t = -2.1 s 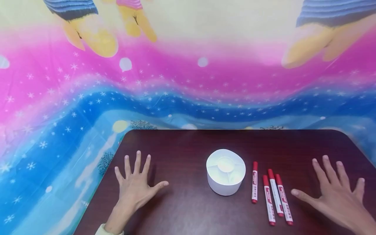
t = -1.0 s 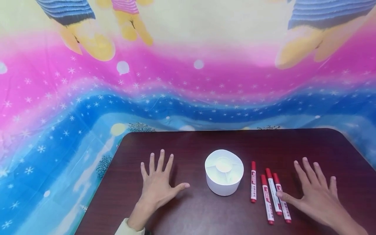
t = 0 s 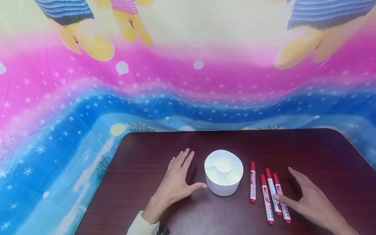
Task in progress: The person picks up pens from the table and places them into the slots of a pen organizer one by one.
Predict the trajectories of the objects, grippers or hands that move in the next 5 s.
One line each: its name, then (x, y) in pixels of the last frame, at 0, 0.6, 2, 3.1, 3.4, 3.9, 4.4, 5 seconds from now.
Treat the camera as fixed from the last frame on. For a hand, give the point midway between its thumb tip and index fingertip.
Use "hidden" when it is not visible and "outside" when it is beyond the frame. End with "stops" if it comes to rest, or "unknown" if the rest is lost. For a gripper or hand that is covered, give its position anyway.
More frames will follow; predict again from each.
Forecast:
red-capped white marker: (282, 198) (282, 198) (284, 195) (281, 184) (274, 177) (266, 166) (258, 158) (251, 153)
left hand: (201, 168) (208, 169) (213, 169) stops
right hand: (286, 181) (285, 185) (284, 187) (283, 175) (278, 170) (270, 160) (262, 153) (256, 147)

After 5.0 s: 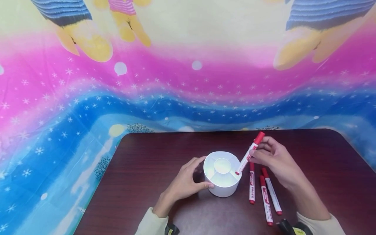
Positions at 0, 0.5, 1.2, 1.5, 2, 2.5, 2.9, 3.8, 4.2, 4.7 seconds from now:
red-capped white marker: (250, 153) (248, 155) (245, 155) (245, 156) (244, 157) (238, 155) (238, 173) (240, 172) (240, 166) (240, 164)
right hand: (254, 148) (253, 148) (251, 149) (250, 150) (248, 150) (248, 149) (252, 147) (257, 145) (263, 149) (270, 158)

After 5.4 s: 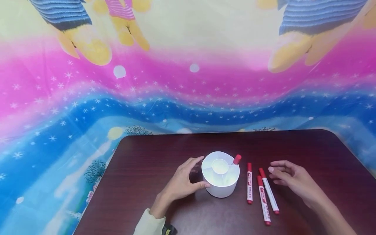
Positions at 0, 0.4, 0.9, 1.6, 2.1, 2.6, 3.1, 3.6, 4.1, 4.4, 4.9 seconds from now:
red-capped white marker: (236, 161) (236, 161) (236, 161) (236, 161) (233, 158) (231, 155) stops
red-capped white marker: (269, 191) (269, 191) (269, 191) (269, 190) (273, 182) (270, 173) (264, 165) (259, 162) (253, 159) (252, 158) (247, 158)
right hand: (273, 167) (274, 174) (273, 178) (267, 183) (275, 175) (273, 167) (267, 160) (262, 157) (257, 153) (256, 152) (252, 153)

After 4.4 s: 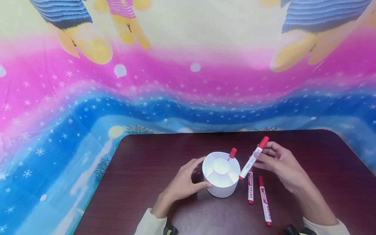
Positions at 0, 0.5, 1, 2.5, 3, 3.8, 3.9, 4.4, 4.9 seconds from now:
red-capped white marker: (231, 155) (231, 155) (231, 155) (231, 155) (213, 153) (213, 153) stops
red-capped white marker: (254, 158) (248, 158) (246, 161) (242, 161) (234, 165) (208, 172) (209, 174) stops
right hand: (258, 153) (253, 153) (251, 154) (246, 155) (252, 150) (258, 147) (258, 147) (258, 151) (264, 160)

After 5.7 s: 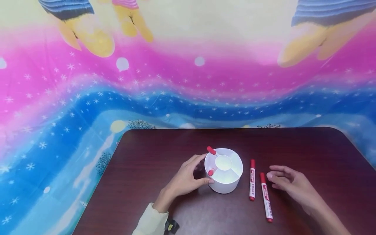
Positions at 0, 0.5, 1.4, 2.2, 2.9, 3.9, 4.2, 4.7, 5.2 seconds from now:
red-capped white marker: (266, 197) (266, 197) (268, 198) (265, 172) (249, 151) (247, 150) stops
right hand: (272, 172) (270, 180) (266, 187) (267, 162) (252, 142) (251, 146) (251, 145) (249, 146) (247, 147)

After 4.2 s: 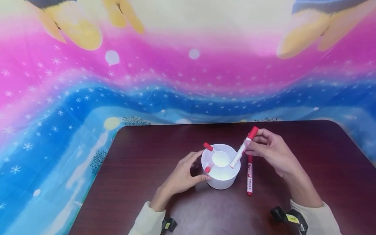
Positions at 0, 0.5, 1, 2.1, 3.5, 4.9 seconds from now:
red-capped white marker: (244, 148) (243, 148) (242, 149) (241, 149) (238, 149) (228, 176)
right hand: (249, 141) (247, 142) (245, 143) (244, 143) (242, 143) (259, 159)

